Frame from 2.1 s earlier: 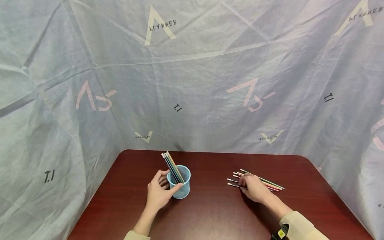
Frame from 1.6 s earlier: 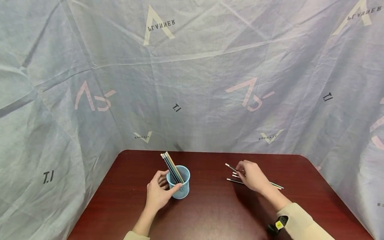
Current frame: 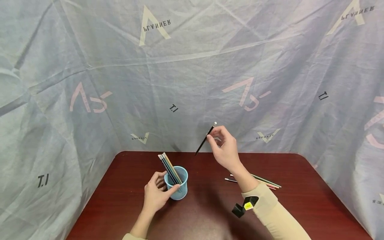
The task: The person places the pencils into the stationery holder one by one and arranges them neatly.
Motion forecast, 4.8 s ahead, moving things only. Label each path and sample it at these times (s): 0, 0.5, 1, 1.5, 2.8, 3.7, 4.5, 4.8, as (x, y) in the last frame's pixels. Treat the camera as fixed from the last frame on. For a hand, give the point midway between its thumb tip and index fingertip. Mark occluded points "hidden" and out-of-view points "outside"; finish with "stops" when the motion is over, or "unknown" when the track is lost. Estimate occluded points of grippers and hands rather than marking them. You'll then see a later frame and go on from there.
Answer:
black pencil: (205, 139) (191, 146) (182, 162) (179, 165) (174, 168) stops
right hand: (210, 136) (195, 142) (184, 154) (179, 159) (174, 164) (203, 160) (238, 180) (240, 185)

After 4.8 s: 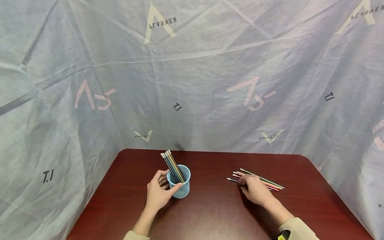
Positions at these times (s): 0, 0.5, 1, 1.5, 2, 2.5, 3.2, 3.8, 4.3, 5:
dark blue pencil: (239, 182) (245, 184) (244, 185) (240, 167) (222, 148) (197, 147) (176, 165) (174, 168) stops
right hand: (243, 186) (244, 184) (247, 186) (240, 166) (223, 146) (197, 141) (176, 159) (174, 168) (174, 167) (209, 154)

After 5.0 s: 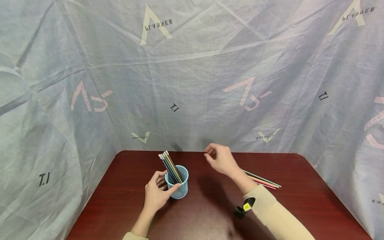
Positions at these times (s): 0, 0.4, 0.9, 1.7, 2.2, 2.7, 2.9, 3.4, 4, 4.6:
dark red pencil: (259, 183) (259, 183) (259, 183) (248, 182) (243, 171) (226, 155) (218, 152) (198, 148) (180, 161) (174, 167)
right hand: (207, 154) (231, 159) (244, 171) (250, 182) (243, 173) (227, 156) (219, 152) (201, 147) (181, 158) (176, 166)

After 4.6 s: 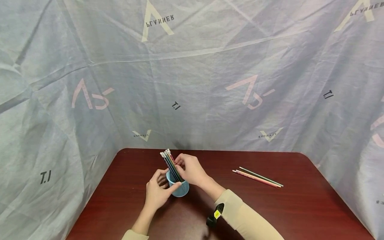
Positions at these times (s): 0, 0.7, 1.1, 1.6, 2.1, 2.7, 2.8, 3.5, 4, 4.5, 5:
red pencil: (256, 179) (256, 179) (256, 179) (256, 179) (256, 179) (256, 179) (250, 177) (250, 179) (237, 170) (223, 155) (208, 147)
right hand: (177, 165) (176, 164) (188, 157) (220, 156) (243, 166) (255, 178) (255, 179) (253, 180) (243, 170) (227, 156) (211, 147)

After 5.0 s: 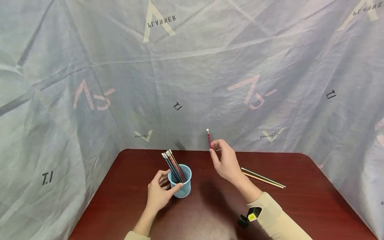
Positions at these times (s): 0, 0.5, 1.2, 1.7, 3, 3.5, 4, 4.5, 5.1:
red pencil: (211, 148) (196, 148) (183, 155) (179, 161) (177, 167) stops
right hand: (213, 148) (200, 149) (185, 154) (182, 161) (183, 163) (208, 152) (234, 156) (250, 167) (255, 175)

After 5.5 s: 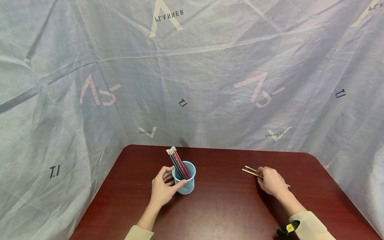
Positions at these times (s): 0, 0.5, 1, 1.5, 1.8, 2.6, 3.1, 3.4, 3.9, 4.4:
yellow pencil: (262, 177) (260, 181) (257, 172) (246, 162) (237, 153) (217, 141) (201, 146) (195, 153) (192, 158) (186, 159)
right hand: (260, 178) (257, 180) (258, 171) (246, 156) (240, 148) (218, 136) (201, 143) (195, 149) (191, 153) (186, 156)

